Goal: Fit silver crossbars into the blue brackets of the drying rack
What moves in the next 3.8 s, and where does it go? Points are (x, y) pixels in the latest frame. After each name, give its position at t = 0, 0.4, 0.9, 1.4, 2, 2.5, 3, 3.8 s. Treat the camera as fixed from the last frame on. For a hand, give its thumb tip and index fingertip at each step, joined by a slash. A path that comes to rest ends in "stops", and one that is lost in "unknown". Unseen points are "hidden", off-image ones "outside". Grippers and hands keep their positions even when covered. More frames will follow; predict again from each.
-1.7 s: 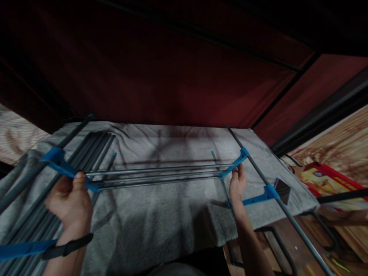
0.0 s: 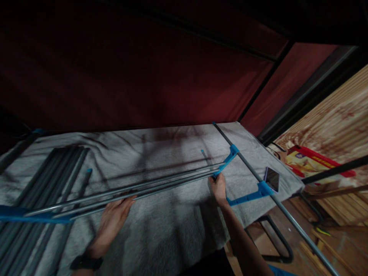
drying rack with silver bars and blue brackets: (162, 183) (162, 183) (162, 184) (161, 183) (160, 184) (160, 183) (160, 183) (153, 189)
left hand: (132, 203)/(135, 198) (131, 203)/(136, 198) (131, 204)/(135, 199) (130, 204)/(134, 199) (130, 204)/(134, 199) (130, 204)/(134, 199) (130, 204)/(134, 198) (125, 209)/(136, 202)

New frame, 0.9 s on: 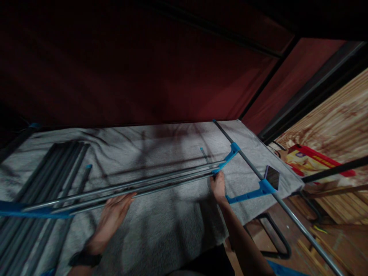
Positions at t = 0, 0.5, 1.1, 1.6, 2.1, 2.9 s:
drying rack with silver bars and blue brackets: (162, 180) (161, 180) (160, 180) (161, 180) (161, 179) (153, 185)
left hand: (132, 200)/(136, 195) (130, 200)/(135, 195) (130, 200)/(135, 195) (131, 200)/(134, 195) (131, 200)/(135, 194) (125, 204)/(136, 197)

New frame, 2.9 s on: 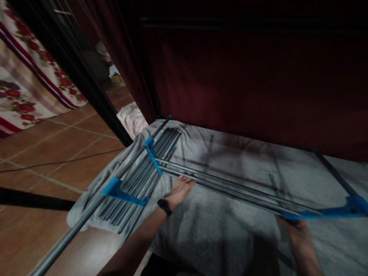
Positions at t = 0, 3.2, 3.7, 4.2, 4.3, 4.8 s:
drying rack with silver bars and blue brackets: (213, 183) (210, 182) (208, 182) (223, 182) (223, 183) (219, 181)
left hand: (191, 185)/(198, 185) (165, 177)/(168, 173) (163, 178)/(167, 172) (166, 171)/(162, 168) (167, 170)/(164, 169) unknown

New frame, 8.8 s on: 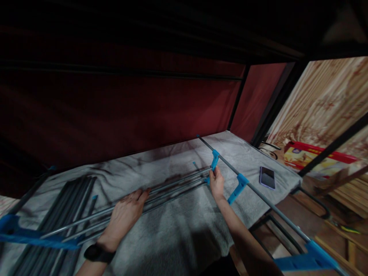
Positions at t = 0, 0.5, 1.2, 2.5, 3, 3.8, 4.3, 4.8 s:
drying rack with silver bars and blue brackets: (161, 195) (161, 195) (161, 195) (147, 204) (149, 202) (150, 202) (149, 201) (153, 201)
left hand: (138, 200)/(149, 192) (139, 199)/(149, 192) (141, 198)/(147, 193) (43, 253)/(29, 257) (34, 247)/(31, 243) (41, 246)/(37, 238) (51, 246)/(38, 239) (83, 251)/(74, 242)

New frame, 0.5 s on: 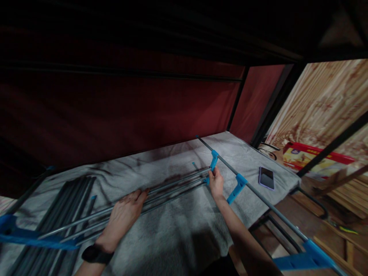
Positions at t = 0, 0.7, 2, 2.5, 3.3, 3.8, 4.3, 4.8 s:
drying rack with silver bars and blue brackets: (161, 195) (161, 195) (146, 204) (149, 202) (149, 202) (149, 201) (152, 201) (153, 202)
left hand: (139, 199)/(149, 192) (140, 198)/(147, 193) (42, 253)/(28, 257) (33, 247)/(29, 243) (40, 246)/(36, 238) (50, 246)/(37, 239) (82, 251)/(73, 243) (80, 252)/(79, 247)

